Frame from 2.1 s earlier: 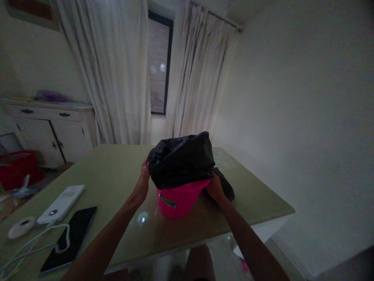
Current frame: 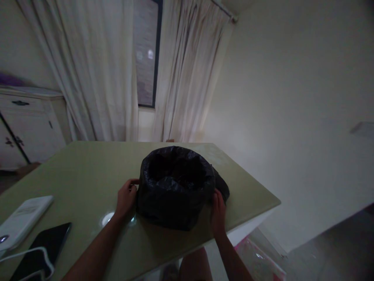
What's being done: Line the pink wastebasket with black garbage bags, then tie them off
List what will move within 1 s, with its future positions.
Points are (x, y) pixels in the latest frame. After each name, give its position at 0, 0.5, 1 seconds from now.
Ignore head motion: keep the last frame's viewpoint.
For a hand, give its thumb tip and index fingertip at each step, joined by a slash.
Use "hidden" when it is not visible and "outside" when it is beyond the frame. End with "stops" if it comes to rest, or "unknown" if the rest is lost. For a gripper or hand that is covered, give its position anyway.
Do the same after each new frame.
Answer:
left hand: (136, 185)/(140, 181) (137, 185)/(141, 182) (144, 190)/(148, 187)

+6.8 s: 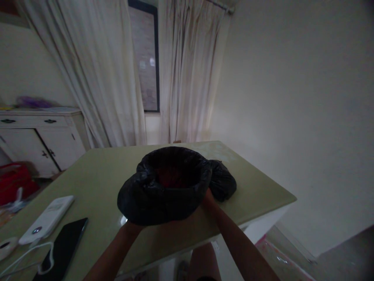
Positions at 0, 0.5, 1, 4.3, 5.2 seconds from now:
pink plastic wastebasket: (174, 195) (173, 213) (172, 213) (174, 204) (174, 204)
empty black garbage bag: (168, 187) (176, 184) (171, 179) (87, 197) (87, 197)
black garbage bag with trash: (222, 180) (222, 180) (222, 180) (175, 166) (176, 172)
left hand: (153, 191)/(148, 175) (163, 192)/(166, 184) (168, 196)/(161, 194) (125, 185)/(124, 193) (163, 155)/(162, 158)
right hand: (192, 185)/(191, 177) (218, 178)/(206, 170) (203, 154)/(203, 158) (171, 141)/(170, 142) (171, 153)/(172, 150)

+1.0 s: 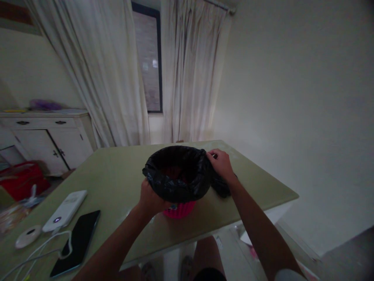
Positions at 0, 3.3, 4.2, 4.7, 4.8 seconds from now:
pink plastic wastebasket: (178, 205) (181, 196) stops
empty black garbage bag: (177, 173) (115, 182) stops
black garbage bag with trash: (220, 183) (180, 163) (182, 168) stops
left hand: (174, 191)/(167, 189) (133, 181)/(132, 189) (168, 153)/(168, 156) (137, 175)/(134, 177) (135, 177)/(133, 175)
right hand: (206, 153)/(206, 156) (175, 140)/(175, 141) (176, 151)/(176, 148) (181, 147)/(180, 146) (181, 147)/(180, 145)

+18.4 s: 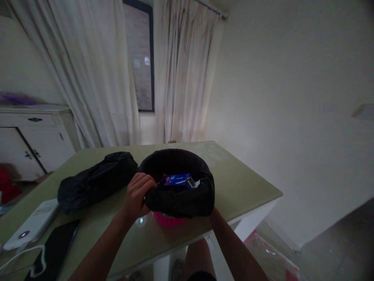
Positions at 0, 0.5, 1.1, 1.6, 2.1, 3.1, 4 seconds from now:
pink plastic wastebasket: (172, 219) (177, 226) (165, 218) (162, 208) stops
black garbage bag with trash: (178, 187) (187, 197) (177, 181) (169, 169) (168, 162) (162, 171) (165, 163)
left hand: (155, 195)/(156, 192) (151, 219)/(152, 209) (161, 203)/(158, 194) (155, 185)/(158, 183) unknown

